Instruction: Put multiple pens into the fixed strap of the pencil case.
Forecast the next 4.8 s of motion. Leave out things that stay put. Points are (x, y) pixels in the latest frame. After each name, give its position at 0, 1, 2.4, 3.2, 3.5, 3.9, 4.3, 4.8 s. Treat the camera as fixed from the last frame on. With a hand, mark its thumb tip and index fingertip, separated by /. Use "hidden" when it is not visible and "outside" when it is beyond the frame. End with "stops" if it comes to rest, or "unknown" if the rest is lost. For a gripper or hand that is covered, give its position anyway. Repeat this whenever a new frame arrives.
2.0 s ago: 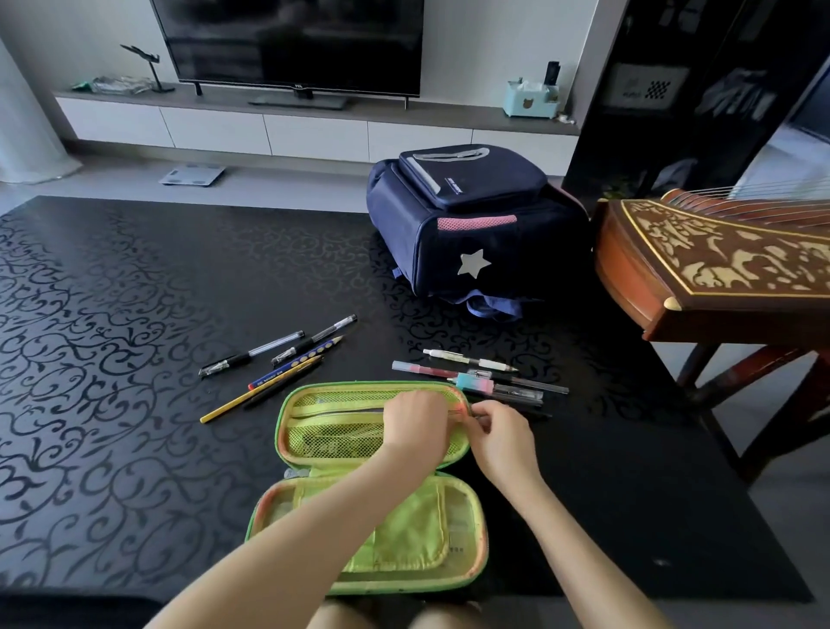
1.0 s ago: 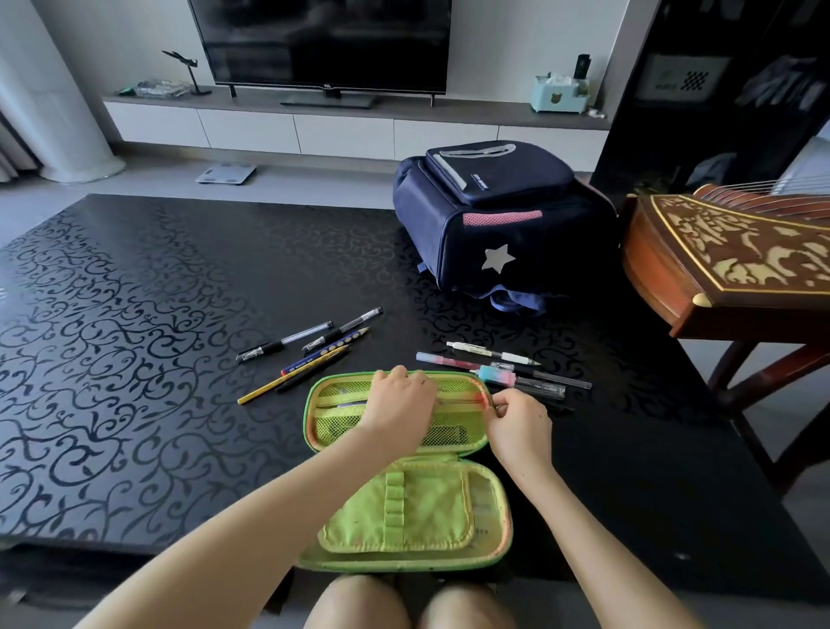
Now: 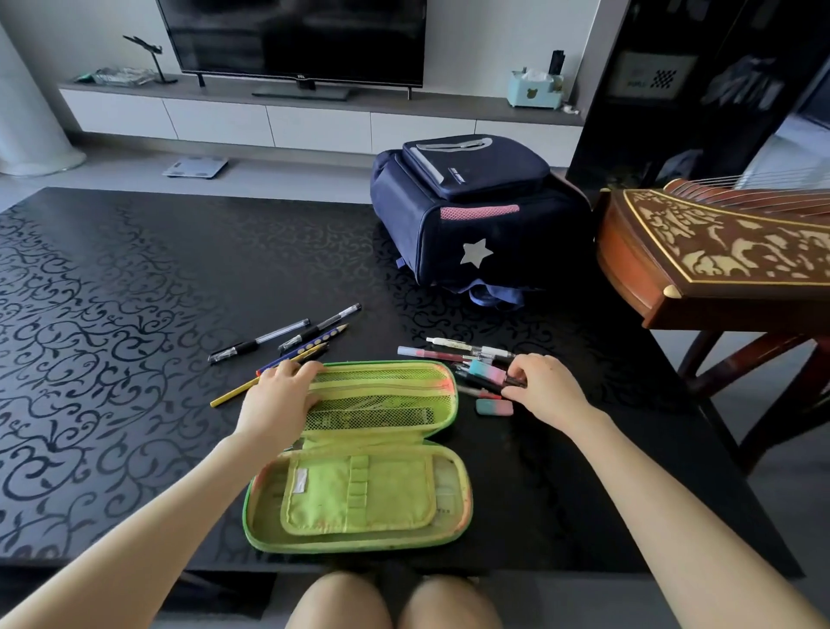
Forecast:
black retractable pen: (482, 381) (359, 448) (373, 457) (365, 458) stops
clear gel pen with black grip: (497, 361) (497, 361) (497, 361) (497, 361) (516, 364) (514, 347) (434, 398) (300, 484)
left hand: (317, 390)/(318, 360) (367, 424)/(379, 419) (349, 456)/(353, 442) (315, 474)/(322, 454) (317, 480)/(327, 464) (321, 456)/(324, 444) (338, 451)/(339, 454) (254, 496)/(268, 474)
right hand: (503, 385)/(511, 374) (355, 452)/(347, 454) (412, 471)/(408, 471) (429, 440)/(428, 441) (553, 360)/(546, 353) (550, 350)/(547, 348) (404, 453)/(400, 445) (422, 484)/(415, 458)

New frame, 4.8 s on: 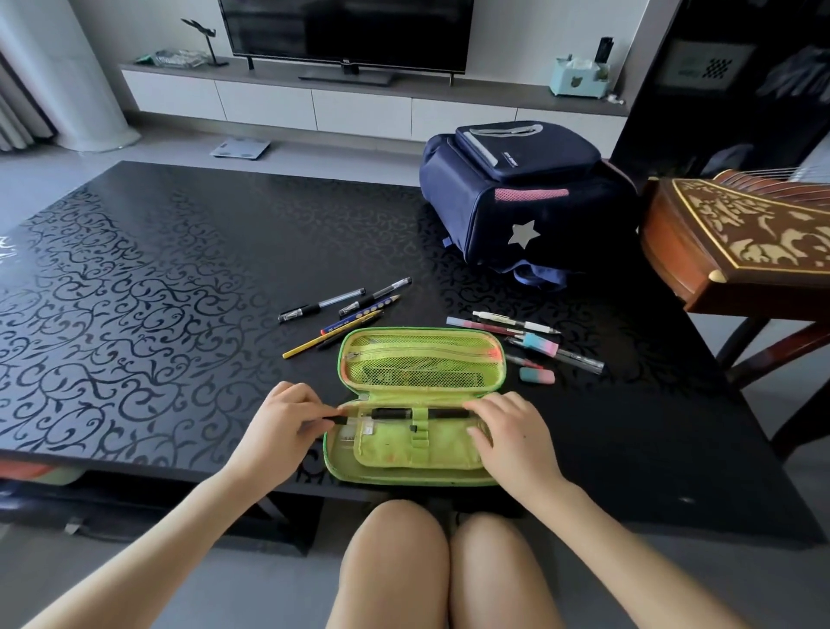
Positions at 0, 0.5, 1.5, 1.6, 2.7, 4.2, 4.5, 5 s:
clear gel pen with black grip: (370, 421) (398, 423) (415, 423) stops
yellow pencil: (331, 335) (331, 335) (319, 342) (299, 347) (424, 432) (416, 434) stops
blue patterned pencil: (361, 314) (361, 314) (361, 314) (361, 314) (361, 314) (352, 349) (352, 440) (348, 441)
left hand: (326, 432)/(339, 414) (355, 435)/(363, 422) (268, 356)/(282, 351) (247, 367)/(262, 359) (319, 458)/(350, 448) (318, 360)/(320, 356) (310, 441)/(309, 440) (299, 447)/(305, 446)
right hand: (471, 435)/(466, 411) (478, 444)/(465, 425) (456, 413)/(455, 412) (458, 421)/(456, 418) (471, 448)/(469, 444) (469, 409)/(466, 408) (472, 443)/(468, 445) (472, 449)/(469, 446)

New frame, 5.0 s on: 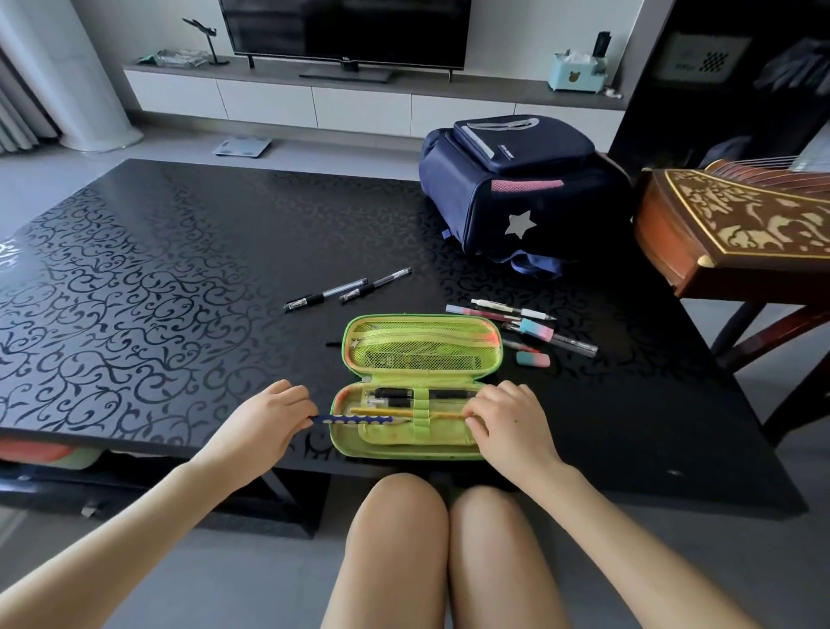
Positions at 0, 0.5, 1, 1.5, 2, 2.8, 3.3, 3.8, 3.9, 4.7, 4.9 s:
blue patterned pencil: (353, 419) (419, 421) stops
clear gel pen with black cap: (326, 293) (326, 293) (325, 291) (320, 294) (354, 425) (418, 438) (429, 431) (419, 435) stops
black pencil: (333, 344) (333, 344) (333, 344) (333, 344) (333, 344) (333, 344) (333, 344) (333, 344) (333, 344) (334, 336) (370, 323)
white retractable pen: (514, 309) (514, 309) (514, 309) (514, 309) (514, 309) (514, 309) (514, 309) (514, 309) (514, 309) (475, 292) (510, 303)
left hand: (306, 426)/(312, 424) (378, 435)/(380, 432) (298, 312)/(300, 306) (304, 301)/(304, 300) (317, 435)/(326, 427) (382, 445)/(381, 452) (423, 439)/(408, 404) (394, 422)/(396, 404) (394, 409)/(395, 397) (344, 341)/(350, 337) (340, 322)/(347, 321)
right hand: (471, 427)/(467, 424) (468, 435)/(464, 427) (427, 353)/(425, 351) (447, 380)/(444, 374) (460, 430)/(457, 427) (466, 430)/(466, 426) (473, 421)/(471, 416) (513, 365)/(507, 368) (516, 345)/(513, 337) (491, 308)/(492, 307) (485, 308)/(490, 309)

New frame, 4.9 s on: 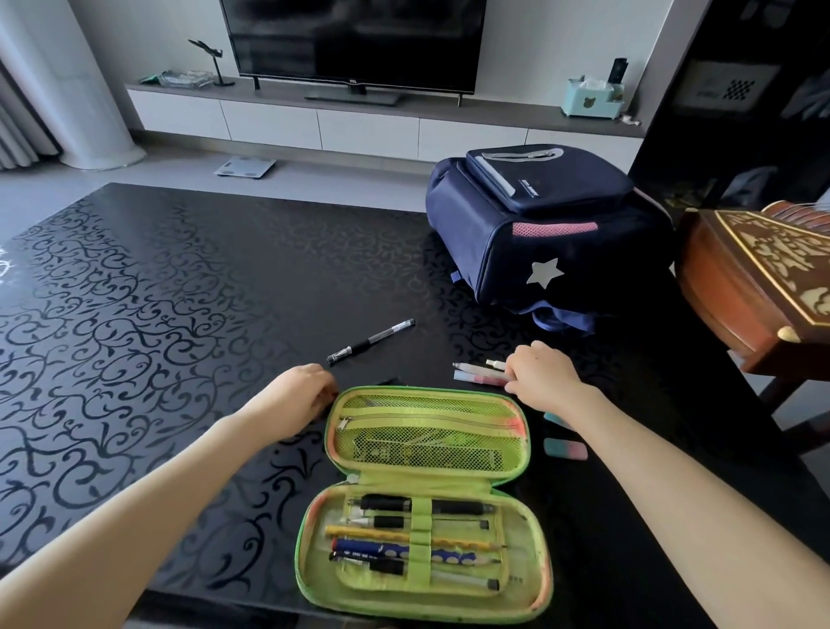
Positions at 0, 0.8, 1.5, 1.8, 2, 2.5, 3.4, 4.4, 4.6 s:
black pencil: (363, 389) (417, 585) outside outside outside (365, 622) (405, 596) stops
red pen with translucent cap: (490, 379) (460, 516) (426, 601) outside outside outside (441, 628) stops
gel pen with black grip: (370, 341) (370, 341) (370, 341) (370, 341) (370, 341) (370, 341) (381, 336) (431, 482) (431, 482)
white retractable pen: (498, 364) (498, 364) (498, 364) (498, 364) (498, 364) (498, 364) (498, 379) (447, 468) (447, 468)
pair of gray and clear pens: (600, 428) (600, 428) (600, 428) (600, 428) (600, 428) (600, 428) (600, 428) (578, 405) (579, 403)
left hand: (325, 392)/(335, 389) (371, 552)/(381, 554) (364, 587)/(358, 595) (384, 606)/(384, 575) (377, 579)/(379, 561) (373, 570)/(370, 552) (354, 343)/(353, 338) (374, 442)/(375, 428) (392, 386)/(380, 359)
right hand: (503, 375)/(509, 376) (475, 523)/(477, 522) (445, 579)/(449, 563) (413, 592)/(412, 560) (443, 588)/(441, 557) (486, 592)/(458, 597) (520, 390)/(520, 394) (600, 413)/(602, 393) (594, 406)/(593, 390)

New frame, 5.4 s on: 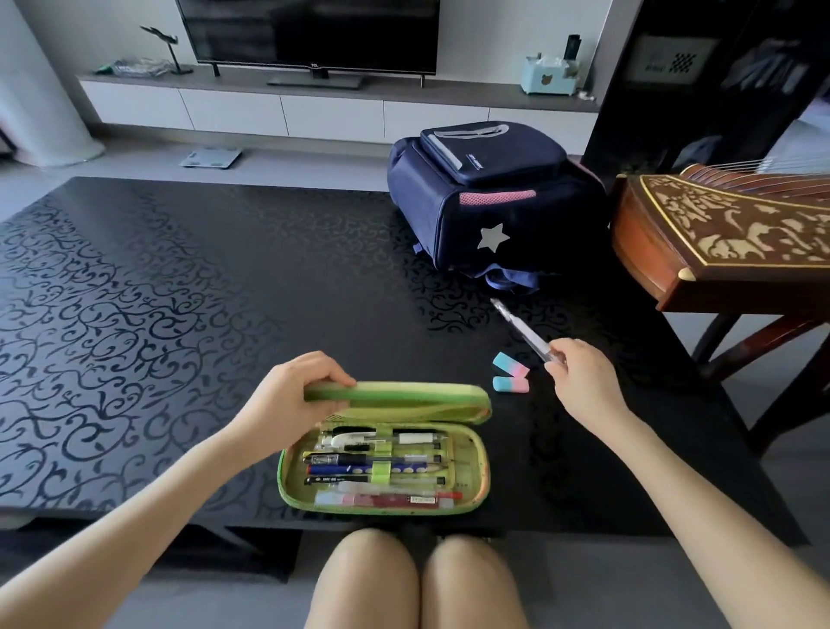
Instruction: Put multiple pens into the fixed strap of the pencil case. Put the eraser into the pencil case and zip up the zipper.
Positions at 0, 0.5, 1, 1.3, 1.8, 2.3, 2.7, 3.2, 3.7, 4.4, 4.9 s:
green pencil case: (385, 444) (404, 385) (404, 389) (409, 388) (408, 388) (409, 389) (409, 388) (409, 388) (417, 396) (425, 407) (419, 411)
pair of gray and clear pens: (529, 335) (398, 425) (405, 426) (417, 430) (417, 430) (417, 430) (417, 430) (417, 430) (417, 430) hidden hidden
blue and pink eraser: (511, 364) (511, 364) (511, 364) (510, 363) (499, 359) (480, 390) (480, 390) (480, 390) (480, 390) hidden hidden
teal and pink eraser: (511, 384) (511, 384) (511, 384) (511, 384) (511, 384) (511, 383) (511, 383) (488, 398) (485, 400) hidden hidden
left hand: (345, 406)/(354, 392) (367, 330)/(371, 322) (355, 326)/(368, 313) (350, 328)/(365, 315) (364, 335)/(362, 310) (347, 335)/(362, 311) (346, 338)/(362, 309) (340, 334)/(360, 306) (384, 346)/(380, 331) (408, 472)/(422, 366) (408, 461)/(403, 385)
right hand: (553, 360)/(551, 350) (448, 439)/(427, 427) (428, 405)/(413, 396) (513, 364)/(512, 349) (498, 358)/(506, 365) (497, 381)/(500, 388) (519, 386)/(527, 388) (480, 398)/(498, 418) (491, 365)/(497, 320) (490, 456)/(494, 402) (438, 441)/(435, 383)

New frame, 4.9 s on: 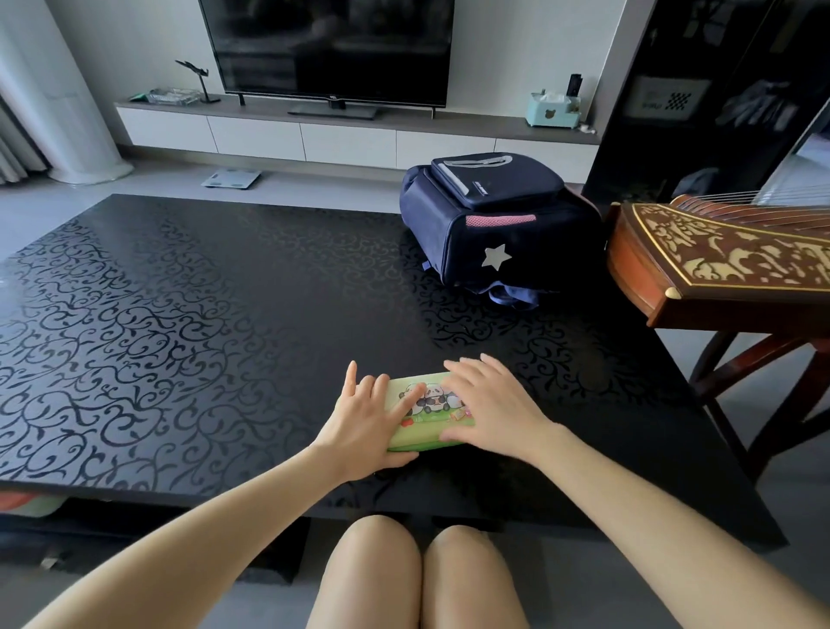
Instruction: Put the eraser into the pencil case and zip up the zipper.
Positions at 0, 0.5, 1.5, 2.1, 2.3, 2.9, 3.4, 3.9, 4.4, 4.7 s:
green pencil case: (425, 412) (406, 416) (406, 417) (418, 412) (429, 412) (421, 413) (413, 428) (412, 429) (442, 406) (546, 367)
left hand: (414, 455)/(411, 387) (343, 390)/(378, 387) (338, 452)/(332, 482) (379, 427)/(380, 444) (364, 437)/(387, 372) (381, 466)/(402, 373) (379, 474)/(415, 382) (374, 469)/(428, 405) (419, 443)/(460, 371) (468, 327)/(467, 289)
right hand: (442, 437)/(441, 385) (435, 436)/(418, 380) (431, 437)/(418, 382) (433, 429)/(425, 386) (401, 443)/(420, 468) (396, 493)/(410, 490) (494, 466)/(497, 479) (482, 391)/(480, 395) (466, 456)/(463, 366) (565, 413)/(590, 350)

